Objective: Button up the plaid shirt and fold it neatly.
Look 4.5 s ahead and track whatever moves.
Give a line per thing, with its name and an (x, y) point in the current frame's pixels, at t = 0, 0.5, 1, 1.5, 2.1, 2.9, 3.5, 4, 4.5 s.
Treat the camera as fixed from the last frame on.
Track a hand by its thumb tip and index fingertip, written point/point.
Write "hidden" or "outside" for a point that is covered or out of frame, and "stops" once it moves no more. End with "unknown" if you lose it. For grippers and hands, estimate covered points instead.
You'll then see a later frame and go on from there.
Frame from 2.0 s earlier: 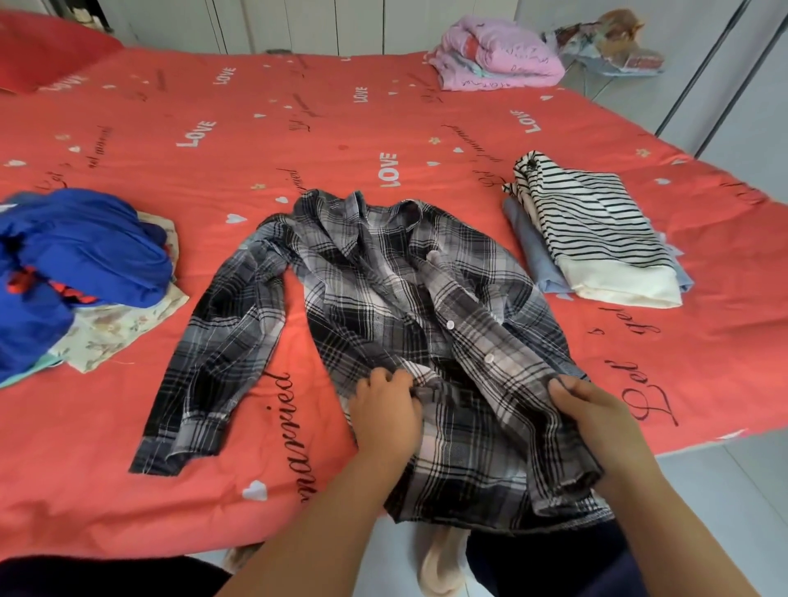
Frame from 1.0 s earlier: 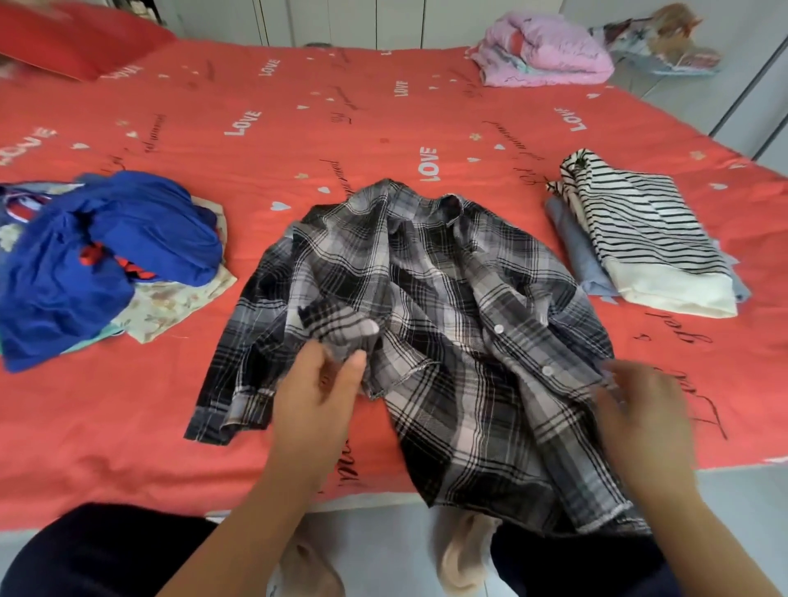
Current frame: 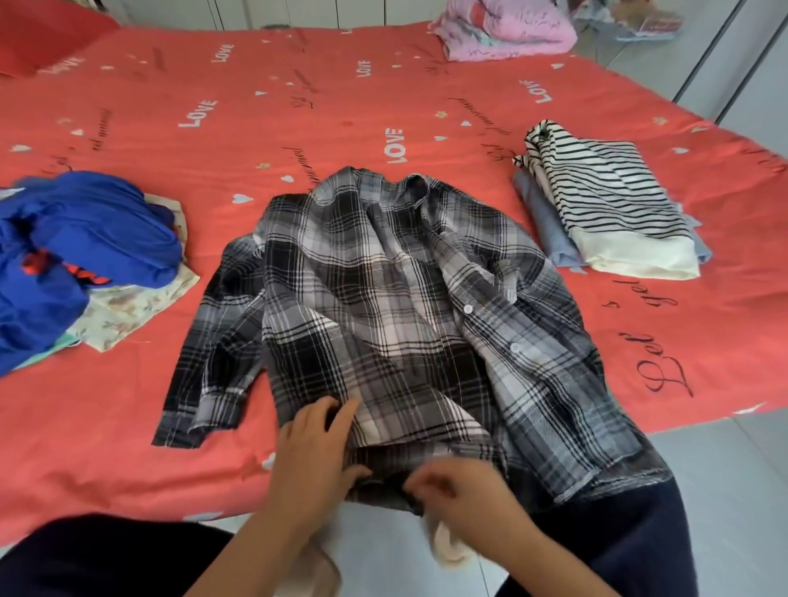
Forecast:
black and grey plaid shirt: (412, 320) (401, 330) (404, 330) (404, 334) (407, 326) (407, 328) (394, 336) stops
left hand: (370, 479)/(360, 403) (273, 511)/(281, 508) (391, 441)/(380, 446) (434, 381)/(422, 364) (460, 367)/(447, 349) (415, 371)/(417, 378) (384, 382)/(382, 385) (363, 384)/(370, 375) (372, 399)/(372, 389)
right hand: (415, 487)/(398, 482) (443, 410)/(461, 391) (532, 389)/(533, 372) (458, 443)/(451, 410) (547, 370)/(539, 358) (501, 357)/(502, 358) (395, 394)/(384, 393) (424, 383)/(422, 382) (385, 399)/(380, 394)

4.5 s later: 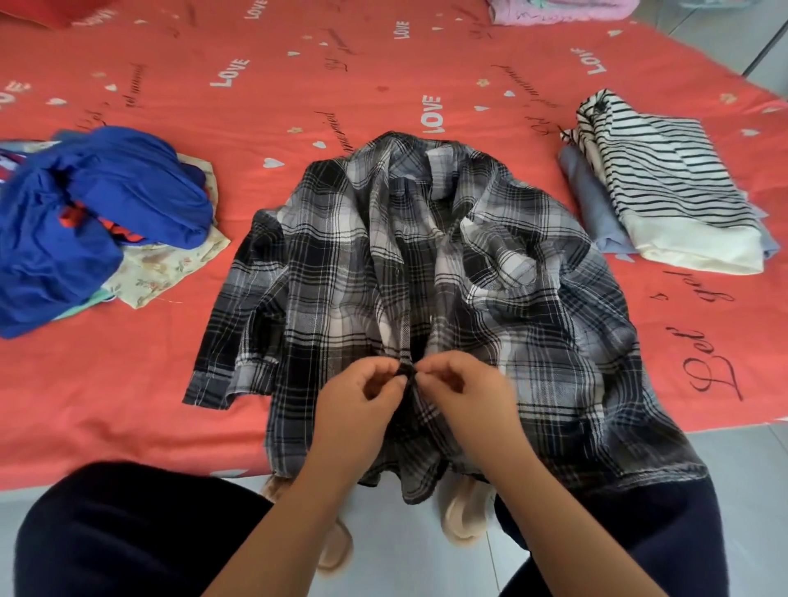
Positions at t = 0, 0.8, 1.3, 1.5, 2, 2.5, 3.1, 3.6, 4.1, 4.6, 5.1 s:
left hand: (402, 374)/(404, 364) (399, 376)/(403, 370) (408, 386)/(409, 375) (410, 388)/(416, 374) (421, 390)/(423, 392) (413, 383)/(414, 379) (407, 317)/(413, 309) (421, 345)/(401, 334) (405, 336)/(409, 341) (417, 326)/(421, 323) (425, 320)/(423, 321)
right hand: (416, 375)/(412, 369) (417, 381)/(423, 379) (412, 388)/(413, 382) (415, 391)/(419, 387) (421, 380)/(426, 381) (423, 380)/(431, 369) (425, 312)/(414, 296) (429, 340)/(428, 336) (424, 341)/(424, 342) (424, 336)/(425, 327) (430, 334)/(427, 324)

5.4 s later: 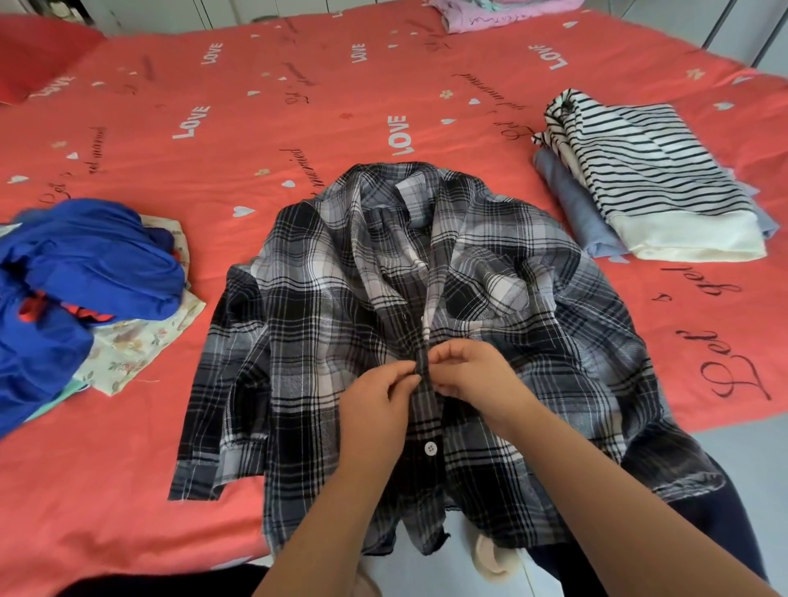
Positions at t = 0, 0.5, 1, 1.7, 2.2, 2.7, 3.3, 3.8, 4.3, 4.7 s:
left hand: (412, 371)/(413, 355) (414, 372)/(417, 366) (417, 373)/(421, 376) (420, 369)/(418, 374) (412, 384)/(413, 393) (417, 331)/(405, 332) (425, 329)/(407, 327) (406, 309)/(410, 302) (404, 319)/(414, 310) (415, 314)/(421, 314)
right hand: (424, 373)/(422, 368) (422, 374)/(422, 367) (422, 367)/(418, 369) (421, 369)/(432, 360) (433, 368)/(428, 360) (430, 338)/(432, 333) (430, 339)/(433, 338) (417, 314)/(420, 314) (412, 326)/(418, 320) (414, 310)/(418, 315)

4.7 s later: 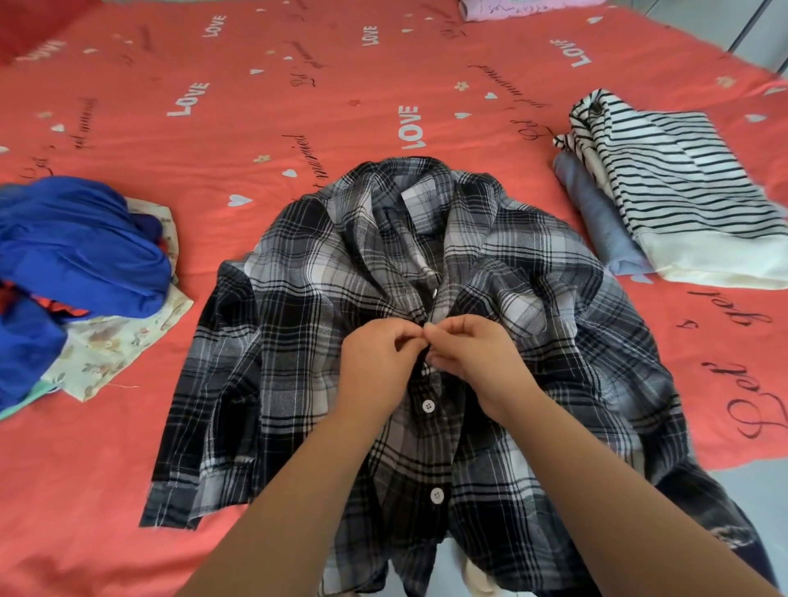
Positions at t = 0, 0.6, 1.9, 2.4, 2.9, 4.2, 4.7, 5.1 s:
left hand: (423, 331)/(430, 331) (420, 355)/(419, 364) (412, 301)/(415, 292) (422, 311)/(426, 311) (417, 313)/(424, 312) (419, 311)/(413, 299) (410, 322)/(405, 322) (407, 283)/(392, 278)
right hand: (423, 327)/(427, 332) (436, 351)/(427, 346) (417, 302)/(417, 303) (423, 319)/(424, 315) (420, 317)/(419, 312) (420, 311)/(421, 310) (429, 316)/(425, 311) (446, 274)/(456, 256)

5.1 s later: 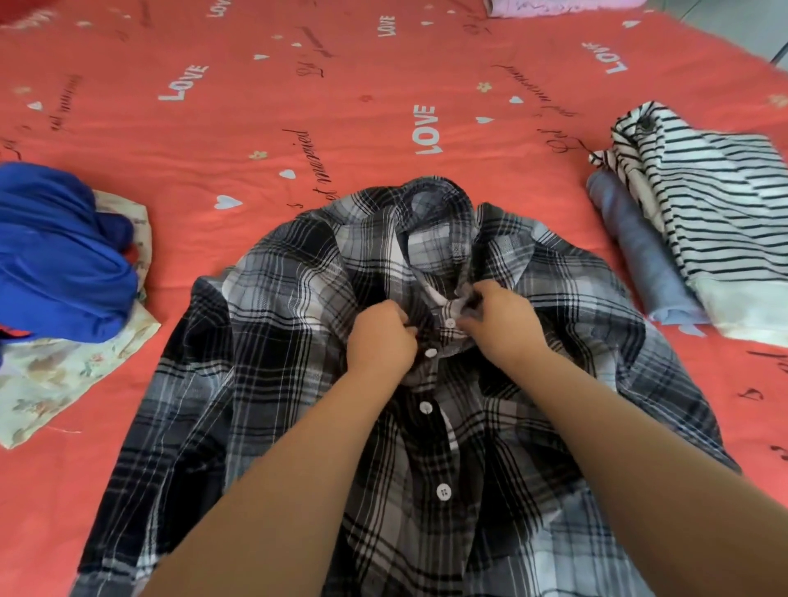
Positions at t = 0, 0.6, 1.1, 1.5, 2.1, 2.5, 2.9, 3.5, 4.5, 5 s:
black and grey plaid shirt: (425, 443) (432, 497) (437, 504) (442, 501) (444, 544) (445, 574) (444, 558) (445, 540) (437, 494) (437, 549)
left hand: (414, 317)/(396, 309) (352, 514)/(353, 516) (383, 496)/(370, 467) (434, 509)/(394, 483) (395, 488)/(402, 488) (433, 544)/(448, 569) (433, 558)/(455, 583) (459, 560)/(452, 568) (453, 405)/(404, 389) (338, 418)/(347, 421)
right hand: (461, 309)/(472, 287) (570, 569)/outside (504, 525)/(504, 467) (517, 518)/(515, 511) (492, 537)/(496, 562) (449, 560)/(455, 568) (448, 569)/(458, 567) (452, 555)/(455, 532) (481, 436)/(508, 414) (577, 412)/(600, 415)

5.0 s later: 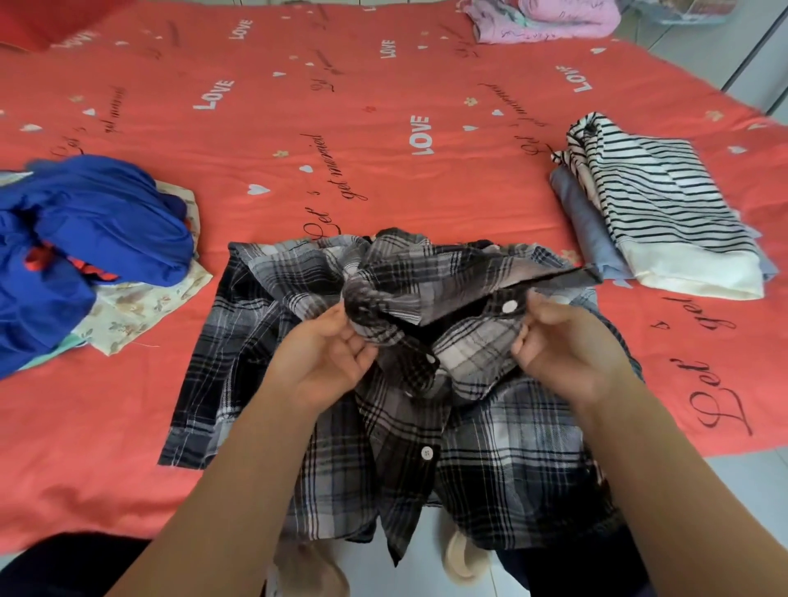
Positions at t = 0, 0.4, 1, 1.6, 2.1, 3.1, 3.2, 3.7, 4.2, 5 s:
black and grey plaid shirt: (421, 384) (421, 391) (422, 389) (421, 389) (424, 392) (426, 400) (425, 400) (426, 398) (423, 389) (413, 274)
left hand: (356, 312)/(364, 299) (387, 352)/(359, 333) (389, 300)/(387, 334) (423, 358)/(397, 338) (413, 361)/(404, 350) (423, 357)/(437, 358) (428, 353)/(437, 354) (430, 350)/(432, 358) (363, 284)/(371, 300) (335, 92)/(333, 98)
right hand: (513, 301)/(521, 291) (499, 356)/(506, 360) (446, 362)/(453, 350) (424, 367)/(432, 369) (422, 371)/(428, 371) (436, 360)/(433, 359) (440, 356)/(436, 356) (436, 357)/(442, 342) (502, 303)/(502, 300) (492, 119)/(489, 117)

